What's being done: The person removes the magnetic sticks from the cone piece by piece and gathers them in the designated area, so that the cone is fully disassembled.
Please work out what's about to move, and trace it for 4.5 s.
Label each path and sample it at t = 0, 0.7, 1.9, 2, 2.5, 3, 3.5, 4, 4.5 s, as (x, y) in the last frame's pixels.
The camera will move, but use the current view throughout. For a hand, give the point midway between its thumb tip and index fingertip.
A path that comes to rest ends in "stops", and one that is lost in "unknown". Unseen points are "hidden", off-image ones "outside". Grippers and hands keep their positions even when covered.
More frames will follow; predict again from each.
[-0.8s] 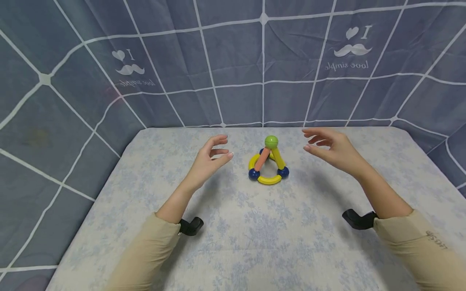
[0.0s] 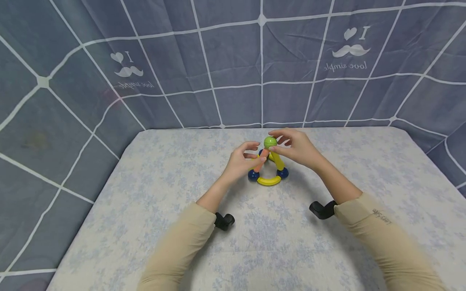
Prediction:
left hand: (261, 150) (270, 147) stops

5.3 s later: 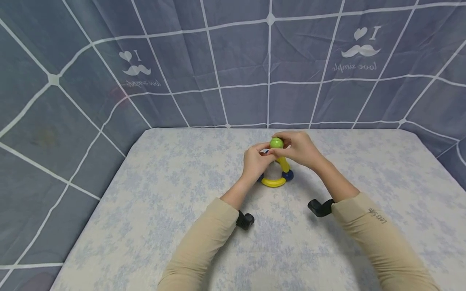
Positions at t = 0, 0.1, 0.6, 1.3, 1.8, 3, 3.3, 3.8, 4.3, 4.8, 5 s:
green ball: (277, 144) (277, 144) (277, 144) (276, 145) (273, 131) (321, 130) (329, 134) (331, 144) stops
right hand: (268, 147) (268, 147) (269, 147) (269, 149) (266, 133) (314, 129) (322, 132) (326, 141) (324, 144) (326, 139) (325, 138)

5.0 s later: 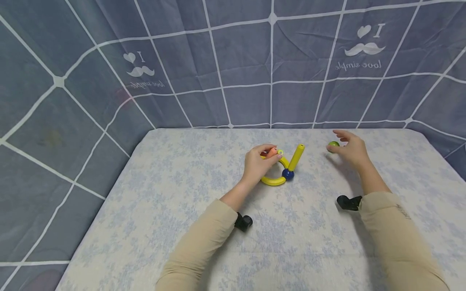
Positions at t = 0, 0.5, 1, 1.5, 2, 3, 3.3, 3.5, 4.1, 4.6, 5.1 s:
straight yellow magnetic stick: (296, 157) (296, 157) (296, 157) (296, 157) (294, 158) (293, 155) (301, 144) (310, 139) (342, 129) (359, 132) (354, 139)
left hand: (277, 151) (264, 159) (262, 169) (262, 171) stops
right hand: (329, 138) (313, 145) (296, 160) (289, 162) (286, 165) (286, 162) (294, 152) (302, 148) (337, 137) (354, 138) (352, 146)

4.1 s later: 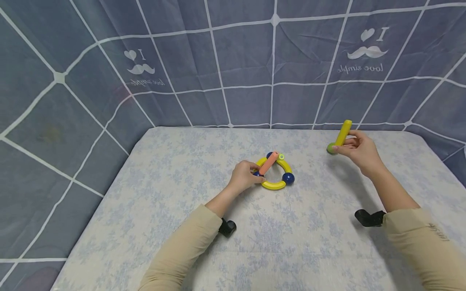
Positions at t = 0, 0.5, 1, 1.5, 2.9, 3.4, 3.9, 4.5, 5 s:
straight yellow magnetic stick: (343, 134) (360, 136) (354, 143) (345, 147) (340, 148) stops
lime green magnetic stick: (281, 157) (281, 157) (281, 157) (281, 157) (281, 157) (281, 157) (281, 157) (280, 158) (283, 146)
right hand: (337, 140) (354, 141) (352, 148) (346, 152) (343, 150) (327, 149) (296, 158) (274, 159) (275, 150)

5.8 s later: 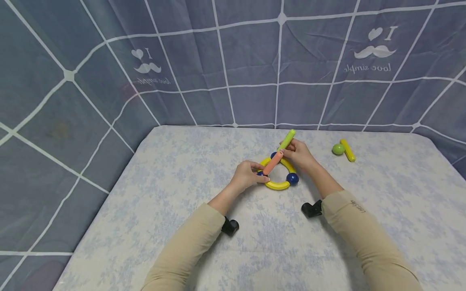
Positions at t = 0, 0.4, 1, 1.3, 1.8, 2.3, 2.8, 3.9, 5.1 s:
lime green magnetic stick: (288, 140) (288, 139) (299, 133) (306, 130) (329, 124) (351, 132) (365, 138) (360, 149) (355, 151)
right hand: (279, 147) (280, 145) (293, 137) (302, 134) (326, 128) (349, 135) (359, 140) (360, 153) (360, 148)

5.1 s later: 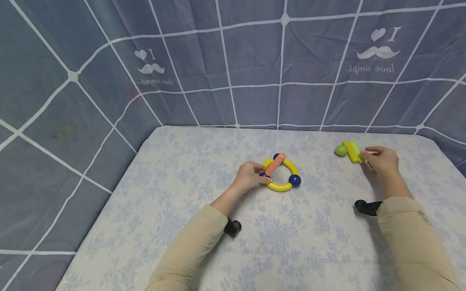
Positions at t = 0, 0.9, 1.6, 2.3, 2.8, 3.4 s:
salmon pink magnetic stick: (275, 165) (275, 165) (274, 162) (270, 158) (269, 156) (294, 140)
right hand: (363, 150) (288, 164) (268, 167) (264, 165) (264, 162) (289, 144)

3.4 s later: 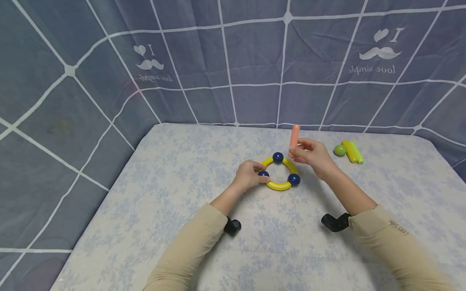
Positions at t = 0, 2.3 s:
salmon pink magnetic stick: (294, 140) (370, 150)
right hand: (289, 144) (370, 156)

